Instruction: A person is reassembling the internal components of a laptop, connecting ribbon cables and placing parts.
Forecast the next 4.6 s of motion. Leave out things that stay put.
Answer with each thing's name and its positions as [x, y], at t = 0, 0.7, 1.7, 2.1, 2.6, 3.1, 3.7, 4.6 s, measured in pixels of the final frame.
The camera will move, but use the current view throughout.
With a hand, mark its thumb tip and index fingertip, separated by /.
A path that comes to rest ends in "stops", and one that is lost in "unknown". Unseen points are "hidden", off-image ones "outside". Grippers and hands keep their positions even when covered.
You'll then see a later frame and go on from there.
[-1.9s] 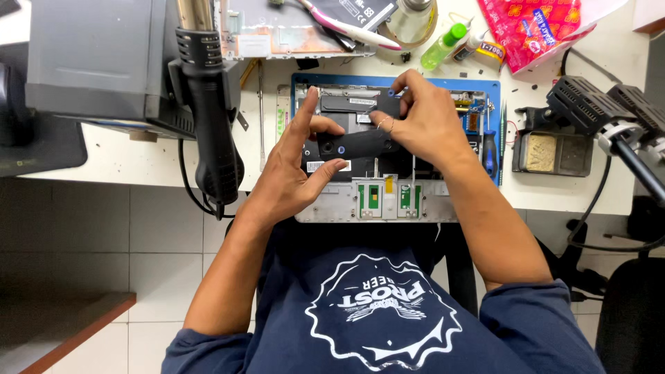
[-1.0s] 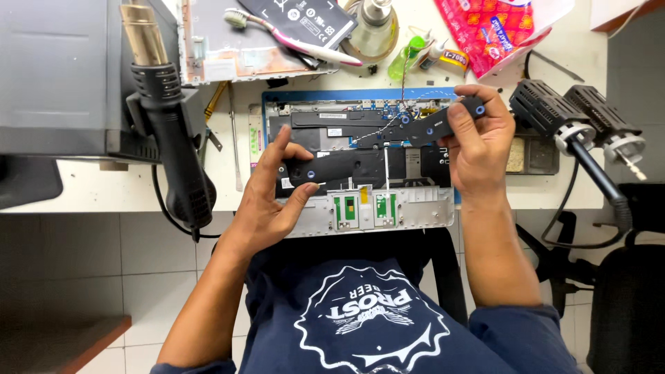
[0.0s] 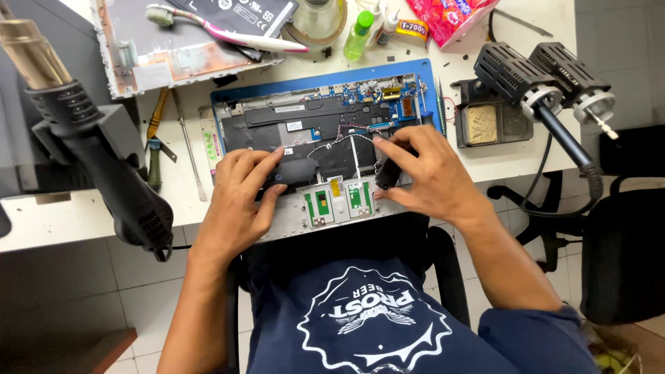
black laptop speaker module: [395, 168] [398, 175] [404, 196] [403, 198] [398, 199] [403, 199] stops
twisted black-and-white speaker wire: [335, 142] [331, 144] [352, 154] stops
left hand: [285, 185]/[285, 151] [292, 182]/[294, 159] [369, 226]/[373, 188] [367, 226]/[376, 191] [373, 217]/[379, 207] [381, 217]/[378, 211] stops
right hand: [375, 183]/[377, 143] [388, 195]/[388, 155] [388, 208]/[406, 185] [387, 209]/[406, 188] [387, 211]/[406, 188] [406, 216]/[415, 190] [416, 210]/[423, 203] [417, 206]/[428, 181]

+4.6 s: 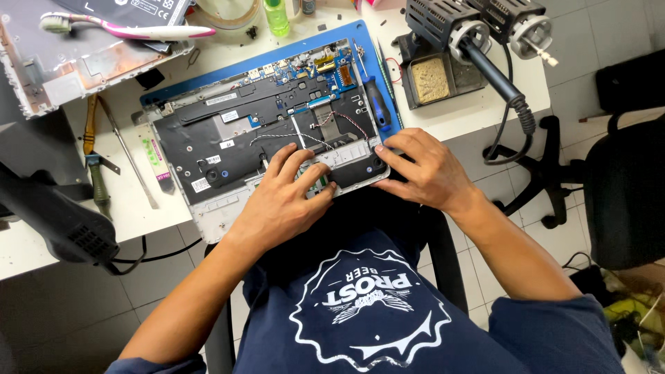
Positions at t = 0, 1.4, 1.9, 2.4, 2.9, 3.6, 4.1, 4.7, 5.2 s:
black laptop speaker module: [235, 167] [230, 159] [232, 163] [231, 164] [229, 167] [228, 170] [223, 174] stops
twisted black-and-white speaker wire: [294, 135] [284, 136] [285, 143] [281, 148] [279, 146] [282, 150] [278, 153] [268, 155] [266, 155]
left hand: [333, 193]/[330, 188] [254, 170]/[240, 146] [239, 166]/[237, 144] [252, 175]/[239, 152] [246, 172]/[233, 152] [237, 169]/[224, 150] [232, 173]/[220, 155] [231, 173]/[217, 155] [235, 172]/[224, 150]
right hand: [371, 178]/[376, 150] [331, 155]/[328, 149] [333, 156]/[324, 152] [330, 156]/[321, 156] [325, 157]/[320, 156] [331, 157]/[330, 159] [332, 157]/[329, 158] [306, 174]/[302, 167] [300, 168]/[296, 153]

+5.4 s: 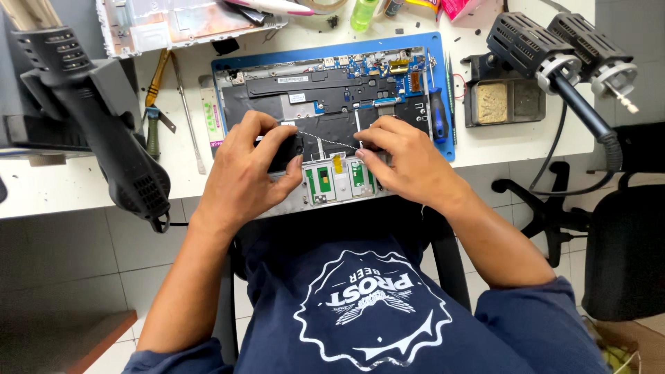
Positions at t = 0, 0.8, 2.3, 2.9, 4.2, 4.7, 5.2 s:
black laptop speaker module: [283, 154] [232, 138] [244, 151] stops
twisted black-and-white speaker wire: [330, 141] [337, 151] [357, 157] [358, 151] [357, 156] [353, 151] [345, 154]
left hand: [299, 155]/[295, 130] [301, 167]/[314, 133] [346, 153]/[339, 155] [350, 151]/[345, 153] [346, 158]/[340, 161] [333, 153]/[331, 155] [326, 153]/[323, 154]
right hand: [360, 150]/[357, 142] [364, 147]/[357, 149] [366, 165]/[366, 165] [361, 156]/[357, 151] [367, 143]/[364, 146] [375, 135]/[370, 136] [358, 169]/[356, 169]

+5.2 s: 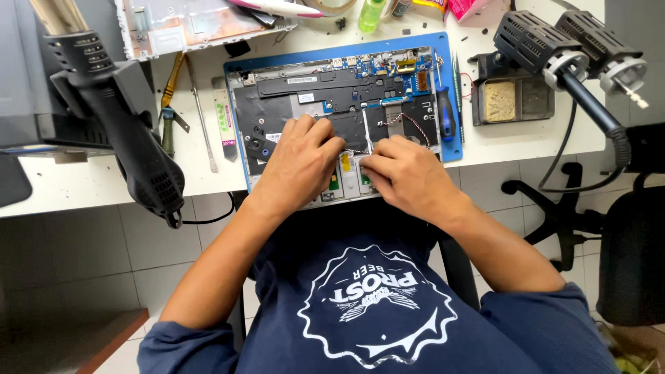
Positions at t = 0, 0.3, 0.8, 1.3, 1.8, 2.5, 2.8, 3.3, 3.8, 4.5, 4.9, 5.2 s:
twisted black-and-white speaker wire: [355, 153] [360, 152] [349, 150] [339, 150] [338, 151] [334, 156] [333, 155] stops
left hand: [337, 152]/[334, 153] [336, 150]/[336, 154] [330, 152]/[333, 150] [330, 144]/[324, 149] [314, 158]/[315, 164] [304, 162]/[308, 170] [301, 164]/[304, 172] stops
right hand: [369, 168]/[367, 168] [380, 158]/[378, 158] [355, 158]/[358, 153] [348, 162]/[349, 152] [349, 159]/[348, 159] [349, 155]/[350, 154] [347, 152]/[349, 150] [349, 157]/[350, 152] [346, 157]/[341, 155] [343, 151]/[347, 151] [340, 150]/[348, 131] [340, 153]/[354, 130]

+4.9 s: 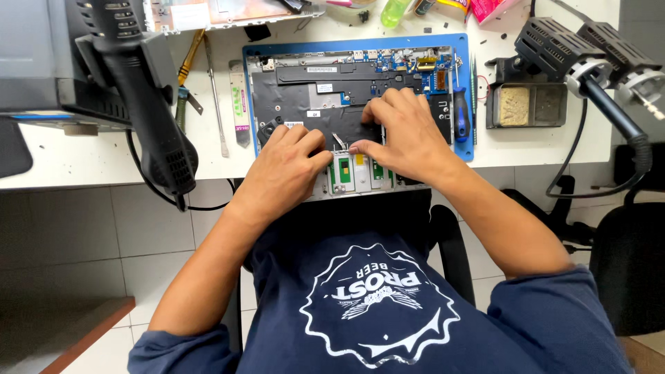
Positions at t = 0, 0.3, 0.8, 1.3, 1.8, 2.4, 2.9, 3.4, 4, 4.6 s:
twisted black-and-white speaker wire: [343, 151] [343, 151] [345, 150] [339, 150] [329, 152] [328, 154] [327, 151] [326, 154] [327, 151] [333, 150]
right hand: [355, 144]/[365, 125] [355, 147]/[370, 125] [357, 139]/[370, 121] [352, 149]/[351, 146] [345, 161]/[336, 158] [341, 163]/[335, 156] [337, 163]/[333, 154] [336, 164]/[333, 153] [342, 160]/[335, 153] [348, 147]/[344, 137]

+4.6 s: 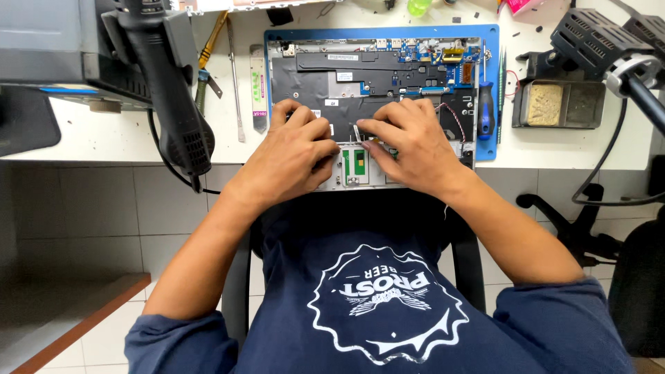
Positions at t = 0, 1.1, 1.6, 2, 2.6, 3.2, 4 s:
right hand: [365, 140]/[361, 130] [362, 152]/[357, 143] [360, 149]/[358, 150] [364, 154]/[361, 157] [363, 158]/[361, 161] [362, 159]/[365, 165] [372, 162]/[362, 156]

